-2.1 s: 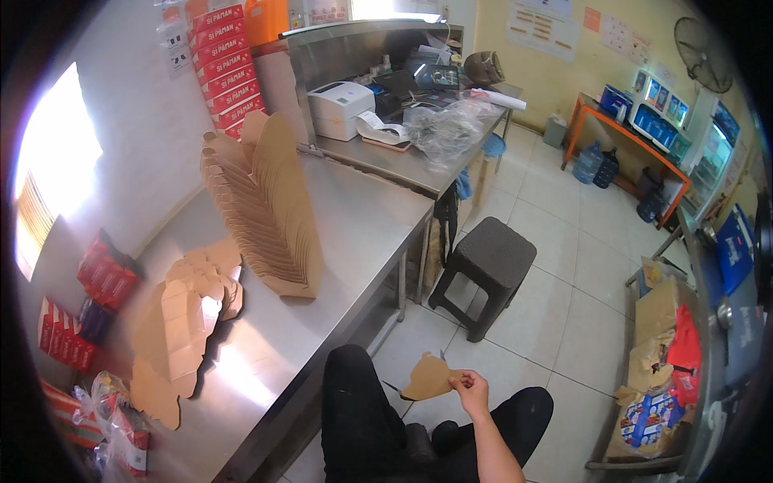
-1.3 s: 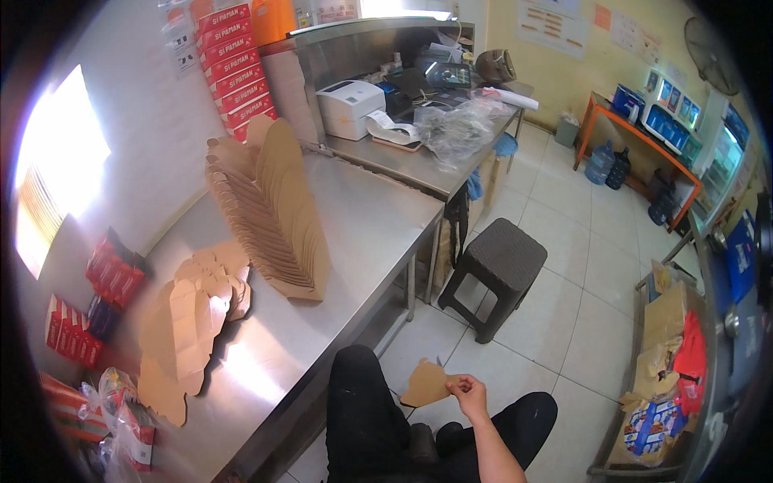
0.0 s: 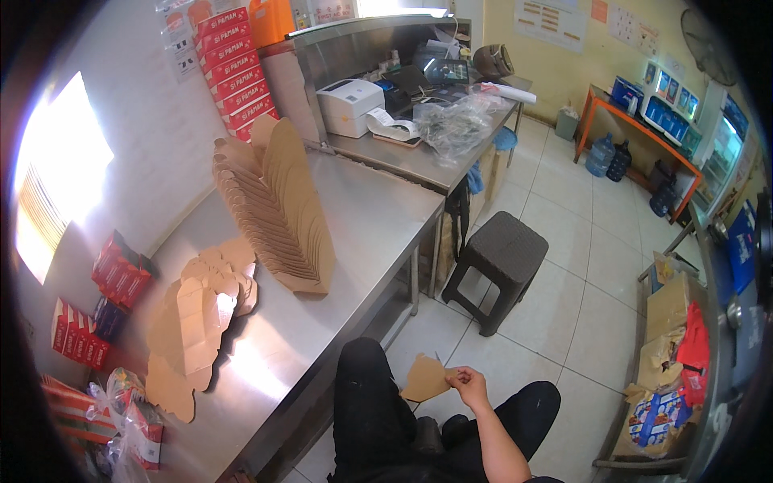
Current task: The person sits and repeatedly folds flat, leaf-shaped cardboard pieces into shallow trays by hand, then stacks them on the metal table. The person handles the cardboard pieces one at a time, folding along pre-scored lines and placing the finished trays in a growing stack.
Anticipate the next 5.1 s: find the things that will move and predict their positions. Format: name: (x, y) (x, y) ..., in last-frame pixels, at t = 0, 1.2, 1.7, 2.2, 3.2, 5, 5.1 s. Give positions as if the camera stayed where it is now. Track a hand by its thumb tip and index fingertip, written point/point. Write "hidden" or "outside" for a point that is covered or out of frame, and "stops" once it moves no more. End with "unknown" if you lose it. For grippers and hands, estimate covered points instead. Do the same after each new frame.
brown cardboard tray blank: (425, 379) (453, 362) (448, 382) (444, 379) (449, 382) (443, 376) (443, 375)
left hand: (308, 433)/(312, 442) (436, 374)/(422, 342) (451, 377)/(454, 374) (452, 375)/(453, 371) (451, 373)/(455, 374) (431, 362)/(443, 362) (431, 361)/(443, 361)
right hand: (446, 378)/(451, 372) (474, 363)/(478, 360) (467, 368)/(472, 366) (454, 373)/(462, 371) (461, 372)/(465, 369) (440, 393)/(447, 379) (440, 393)/(447, 380)

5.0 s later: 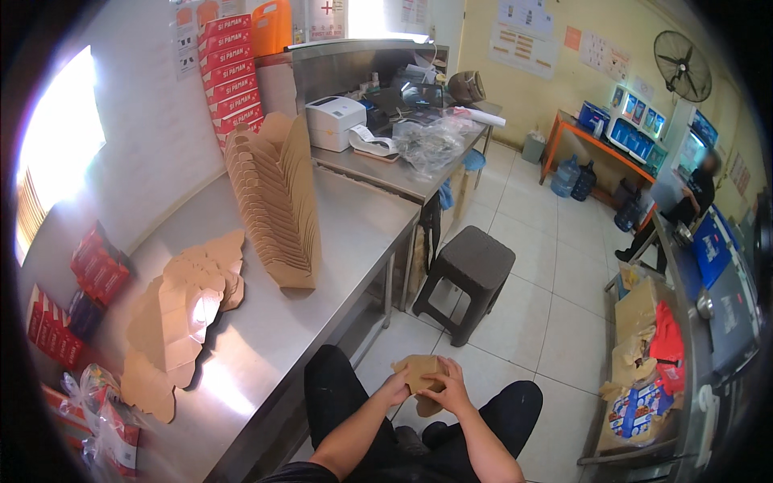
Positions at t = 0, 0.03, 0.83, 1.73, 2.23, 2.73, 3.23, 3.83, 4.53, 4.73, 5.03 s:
left hand: (409, 363)/(420, 363) (409, 362)/(420, 362) (421, 363)/(427, 365) (422, 369)/(434, 370) (422, 370)/(434, 373) (438, 400)/(441, 392) (436, 393)/(439, 390) (418, 365)/(420, 362) (421, 365)/(425, 362) (423, 366)/(431, 364) (418, 361)/(431, 360)
right hand: (421, 390)/(427, 376) (421, 391)/(426, 377) (437, 374)/(443, 379) (437, 371)/(444, 369) (432, 375)/(436, 365) (441, 366)/(445, 358) (443, 370)/(445, 370) (430, 378)/(433, 375) (435, 375)/(439, 372) (436, 373)/(439, 368) (437, 373)/(441, 363)

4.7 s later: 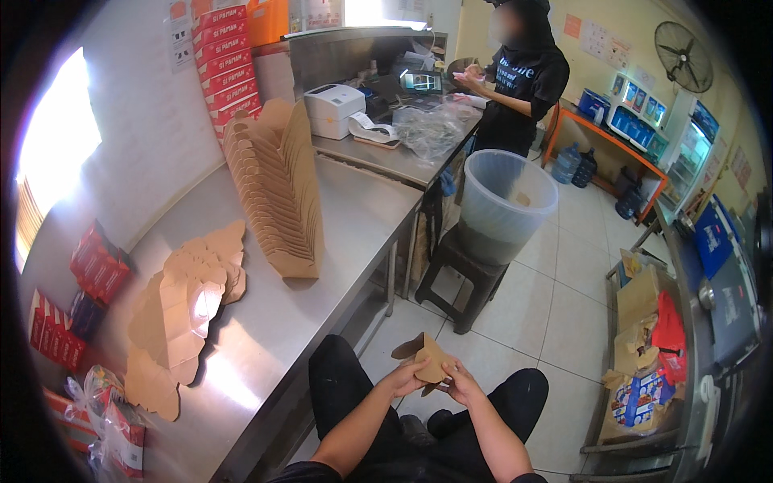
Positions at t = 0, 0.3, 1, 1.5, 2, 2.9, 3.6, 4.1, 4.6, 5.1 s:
brown cardboard tray blank: (429, 362) (429, 359) (429, 371) (423, 380) (425, 378) (423, 382) (423, 396) (439, 356) stops
left hand: (428, 358)/(436, 355) (422, 353)/(436, 351) (430, 376)/(434, 366) (427, 364)/(431, 360) (428, 362)/(435, 360) (424, 364)/(430, 364) (431, 377)/(436, 381) (429, 359)/(422, 366) (433, 362)/(433, 356) (431, 358)/(424, 359)
right hand: (441, 365)/(444, 359) (442, 364)/(446, 354) (441, 363)/(456, 348) (434, 369)/(439, 364) (433, 366)/(443, 358) (436, 370)/(438, 369) (431, 397)/(438, 384) (442, 365)/(457, 362) (447, 358)/(454, 360) (446, 357)/(450, 360)

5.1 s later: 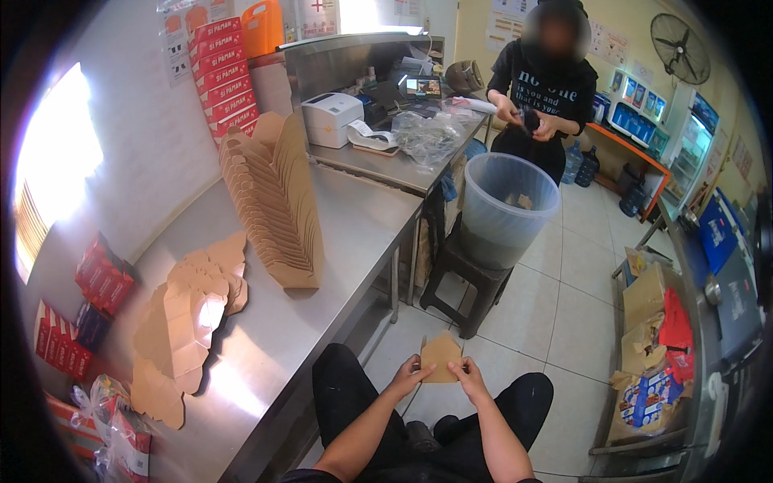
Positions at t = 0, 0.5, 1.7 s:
brown cardboard tray blank: (441, 359) (450, 351) (444, 381)
left hand: (435, 365)/(428, 366) (427, 355)/(414, 347) (428, 403)/(444, 383)

